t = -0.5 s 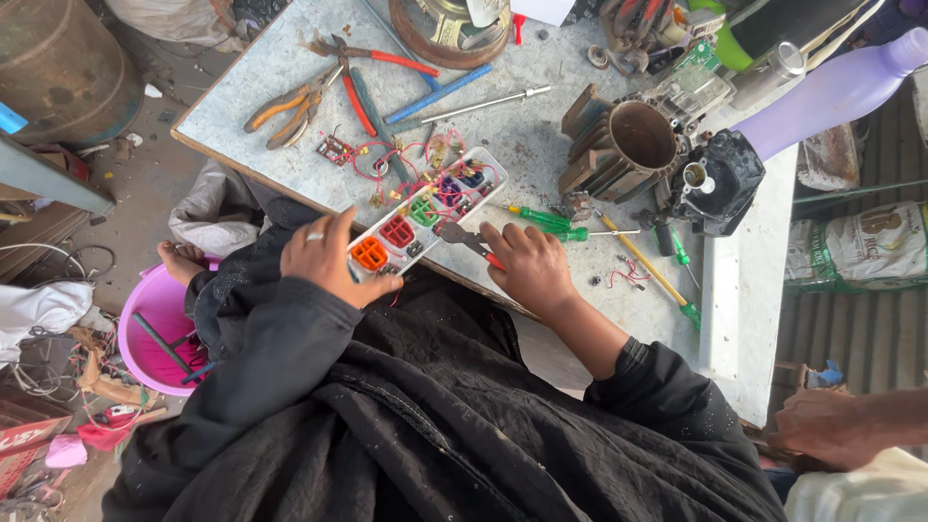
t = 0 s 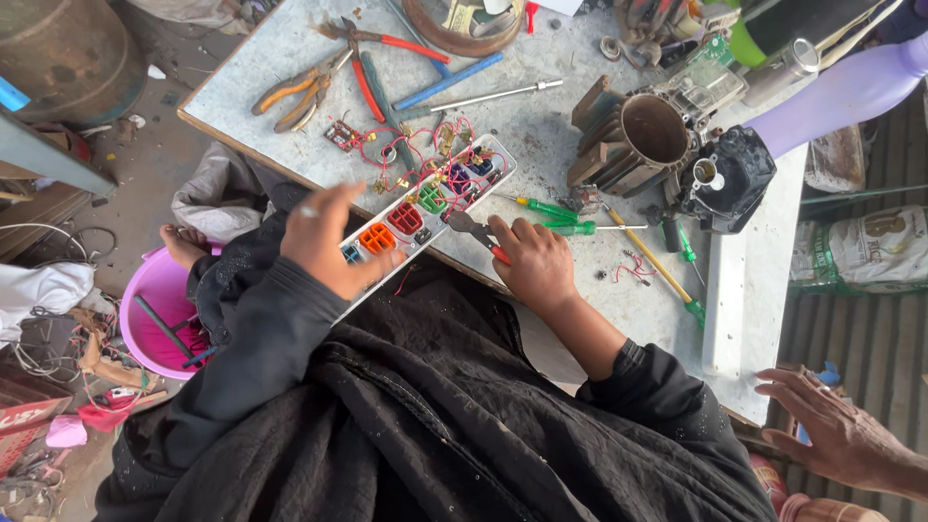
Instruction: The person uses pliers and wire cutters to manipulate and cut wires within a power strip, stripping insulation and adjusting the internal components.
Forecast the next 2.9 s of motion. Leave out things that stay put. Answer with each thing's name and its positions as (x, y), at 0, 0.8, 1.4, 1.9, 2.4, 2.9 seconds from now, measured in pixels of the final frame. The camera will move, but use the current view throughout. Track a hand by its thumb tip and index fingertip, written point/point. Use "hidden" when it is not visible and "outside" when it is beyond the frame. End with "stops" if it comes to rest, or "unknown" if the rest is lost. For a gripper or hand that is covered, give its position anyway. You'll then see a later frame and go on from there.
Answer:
white power strip with colored sockets: (407, 226) (413, 225) (442, 235) (438, 212) (438, 217) (442, 222)
red-handled wire cutters: (487, 239) (502, 248) (507, 249) (520, 246) (513, 243) (527, 250)
left hand: (399, 254)/(356, 181) (383, 296)/(348, 245) (405, 295)/(392, 264) (374, 276)/(340, 212) (401, 327)/(365, 248) (405, 330)/(368, 251)
right hand: (496, 257)/(492, 221) (505, 269)/(482, 260) (505, 270)/(507, 237) (518, 250)/(527, 224) (516, 253)/(531, 220) (516, 246)/(498, 246)

